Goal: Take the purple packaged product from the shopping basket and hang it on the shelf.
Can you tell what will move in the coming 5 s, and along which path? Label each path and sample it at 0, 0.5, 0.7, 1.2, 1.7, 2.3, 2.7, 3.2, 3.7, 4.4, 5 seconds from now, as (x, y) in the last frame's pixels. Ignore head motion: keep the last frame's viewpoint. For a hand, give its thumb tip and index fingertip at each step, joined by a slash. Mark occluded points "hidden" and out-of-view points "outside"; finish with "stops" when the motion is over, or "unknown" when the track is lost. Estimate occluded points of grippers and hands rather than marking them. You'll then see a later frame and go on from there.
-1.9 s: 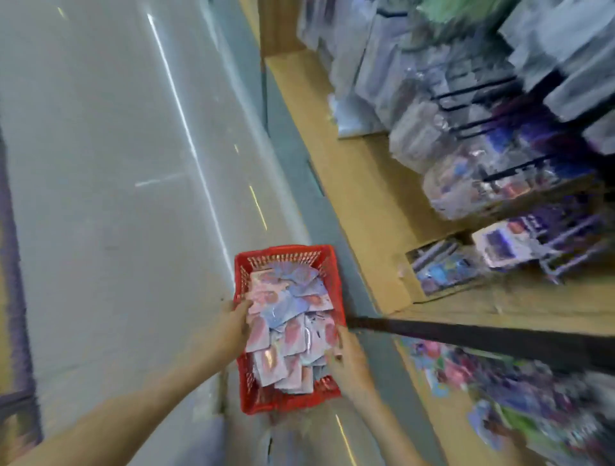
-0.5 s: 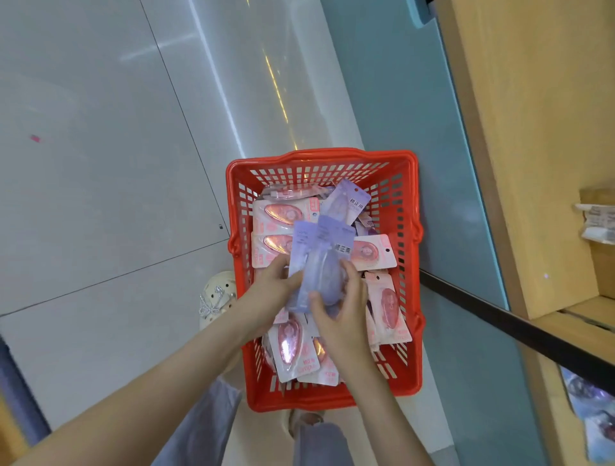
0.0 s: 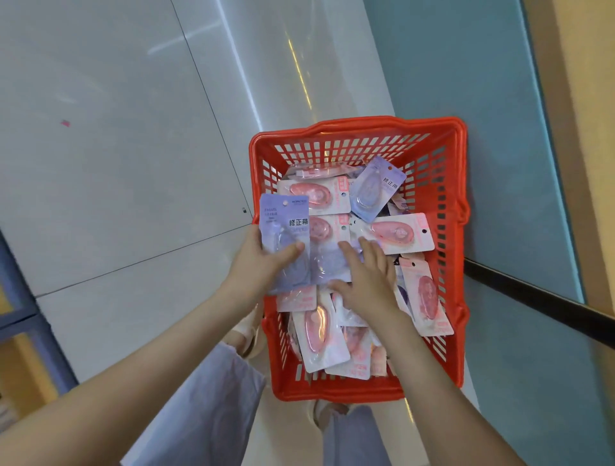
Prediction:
purple correction tape pack: (334, 263) (425, 379) hidden hidden hidden hidden hidden hidden hidden hidden hidden
purple correction tape pack: (285, 242) (242, 370) hidden hidden hidden hidden hidden hidden hidden hidden hidden
left hand: (304, 243)/(285, 225) (310, 370)/(263, 300) unknown
right hand: (329, 277)/(343, 236) (455, 465)/(473, 369) unknown

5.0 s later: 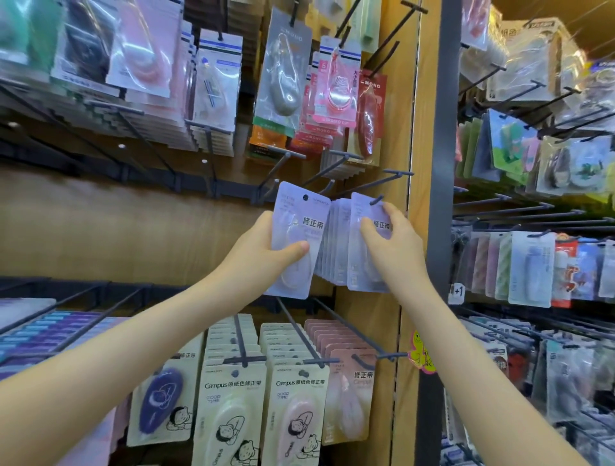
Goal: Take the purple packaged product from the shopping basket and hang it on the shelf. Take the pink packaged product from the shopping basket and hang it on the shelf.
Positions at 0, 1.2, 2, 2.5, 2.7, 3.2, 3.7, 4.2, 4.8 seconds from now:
purple correction tape pack: (297, 240) (379, 225) (379, 229) (354, 236) stops
left hand: (308, 234)/(299, 215) (382, 262)/(377, 187) (386, 263)/(373, 190) (356, 266)/(345, 201) (332, 283)/(331, 220) unknown
right hand: (366, 216)/(383, 196) (372, 220)/(391, 193) (368, 225)/(391, 186) (339, 247)/(361, 210) (333, 259)/(362, 210) unknown

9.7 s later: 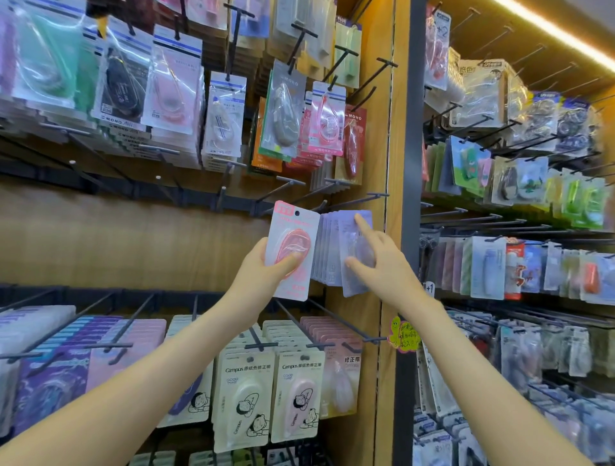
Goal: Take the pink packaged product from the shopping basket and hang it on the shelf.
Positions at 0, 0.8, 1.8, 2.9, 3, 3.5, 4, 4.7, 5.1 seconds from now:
pink correction tape pack: (291, 251) (292, 262) outside outside outside outside stops
left hand: (301, 245)/(293, 235) (305, 257)/(297, 249) outside outside outside outside unknown
right hand: (348, 251)/(359, 208) (344, 250)/(351, 213) outside outside outside outside unknown

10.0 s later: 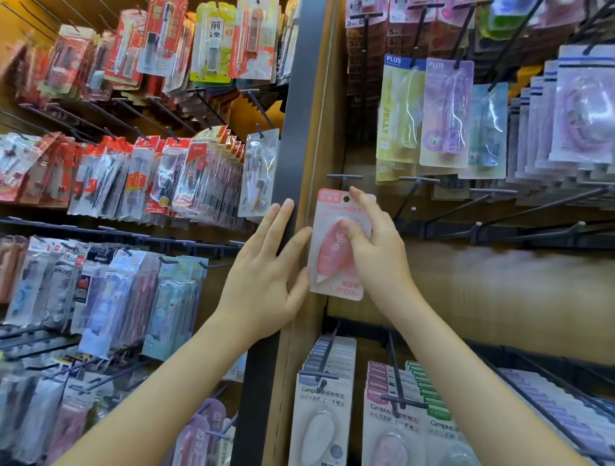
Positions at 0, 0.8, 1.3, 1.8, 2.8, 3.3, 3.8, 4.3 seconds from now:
pink correction tape pack: (341, 245) (338, 251) (341, 253) (348, 259) hidden hidden hidden hidden
right hand: (346, 216)/(349, 184) (340, 219)/(345, 187) (347, 220)/(353, 191) (348, 239)/(352, 215) unknown

